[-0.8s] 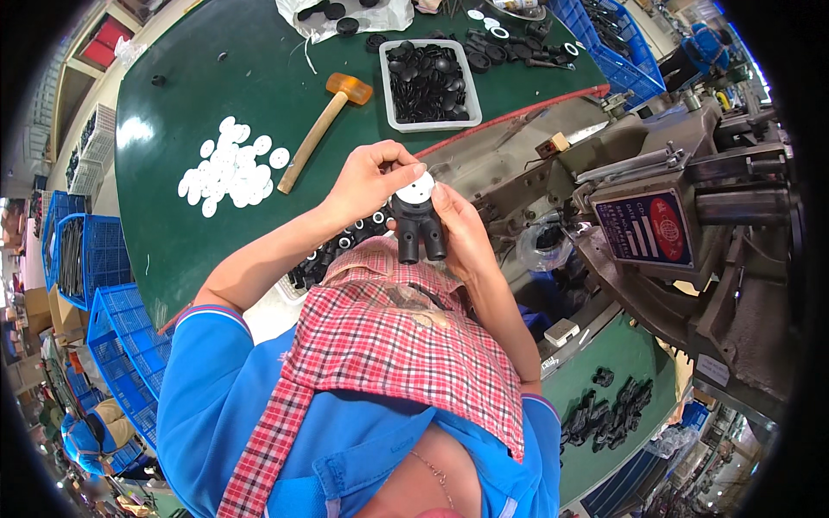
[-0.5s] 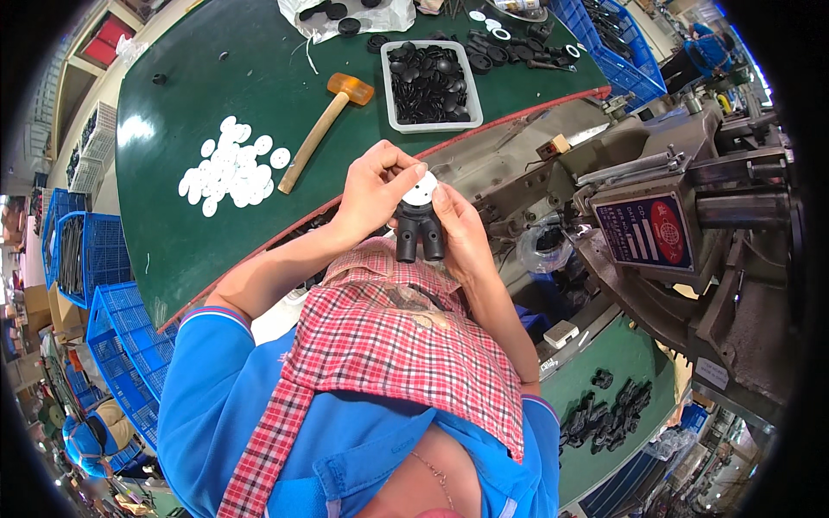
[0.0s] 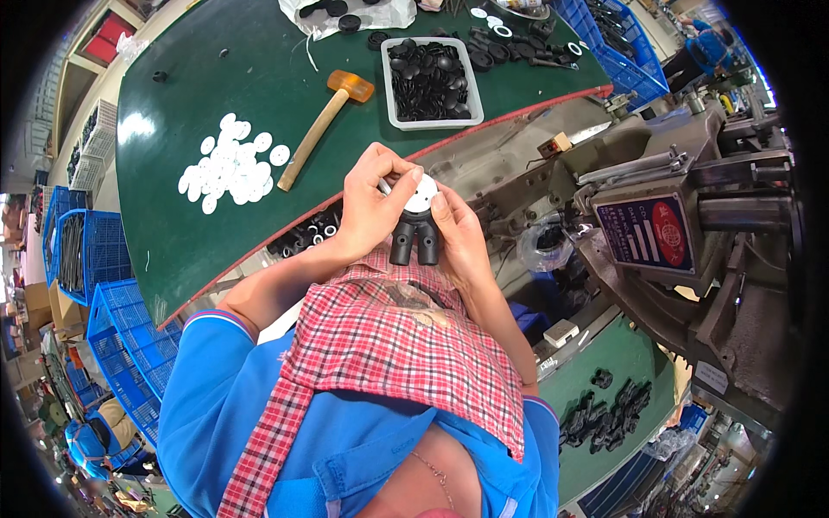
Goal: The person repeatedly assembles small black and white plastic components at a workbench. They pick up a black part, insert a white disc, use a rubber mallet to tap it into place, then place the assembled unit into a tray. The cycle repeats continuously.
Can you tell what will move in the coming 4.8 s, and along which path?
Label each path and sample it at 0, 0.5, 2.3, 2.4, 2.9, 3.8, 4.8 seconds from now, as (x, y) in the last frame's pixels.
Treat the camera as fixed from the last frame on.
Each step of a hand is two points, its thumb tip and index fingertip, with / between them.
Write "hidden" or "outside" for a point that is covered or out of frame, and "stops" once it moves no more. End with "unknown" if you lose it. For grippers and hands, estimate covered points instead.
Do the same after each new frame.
black plastic two-pronged joint: (416, 225) (418, 265) (526, 230) (526, 231) (533, 231) (349, 159) (349, 159)
white plastic disc: (418, 193) (418, 244) (538, 225) (538, 225) (546, 227) hidden (358, 152)
round black plastic cap: hidden hidden hidden hidden hidden (403, 107) (351, 146)
left hand: (418, 176)/(414, 175) (422, 230)/(433, 210) (510, 222)/(502, 225) (511, 222)/(503, 226) (514, 220)/(507, 220) (404, 113)/(407, 107) (348, 141)/(351, 135)
right hand: (438, 193)/(421, 180) (430, 242)/(426, 213) (540, 251)/(536, 243) (535, 260)/(529, 253) (537, 258)/(532, 252) (540, 235)/(548, 240) (543, 230)/(542, 229)

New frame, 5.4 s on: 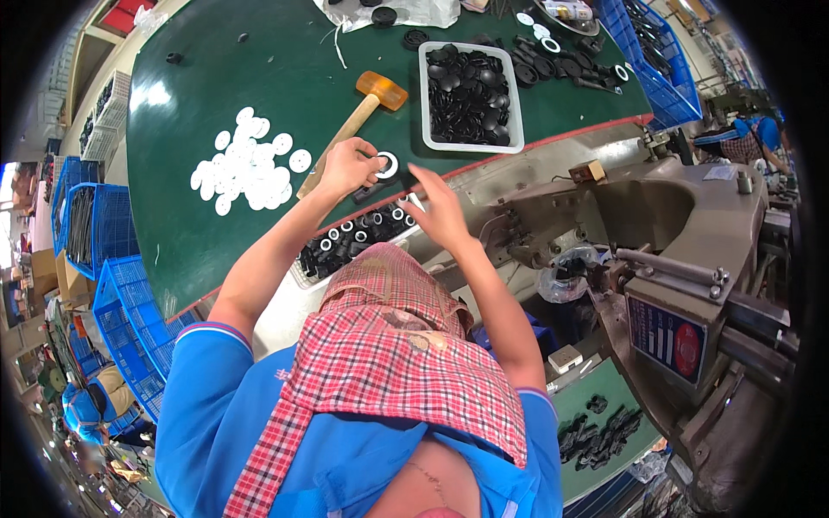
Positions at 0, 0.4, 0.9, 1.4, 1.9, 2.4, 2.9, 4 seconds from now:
orange rubber mallet with wooden handle: (356, 120) (356, 120) (356, 119) (332, 170) (337, 172) (345, 192) (351, 176) hidden
left hand: (384, 161)/(374, 157) (383, 162)/(372, 155) (371, 120)/(355, 109) (347, 164)/(340, 170) (350, 167)/(340, 175) (362, 190)/(344, 189) (364, 161)/(348, 163) (362, 236)/(357, 234)
right hand: (405, 206)/(412, 168) (382, 187)/(392, 155) (380, 187)/(390, 154) (383, 185)/(393, 154) (382, 183)/(393, 151) (381, 180)/(395, 148) (384, 181)/(396, 150) (464, 367)/(475, 356)

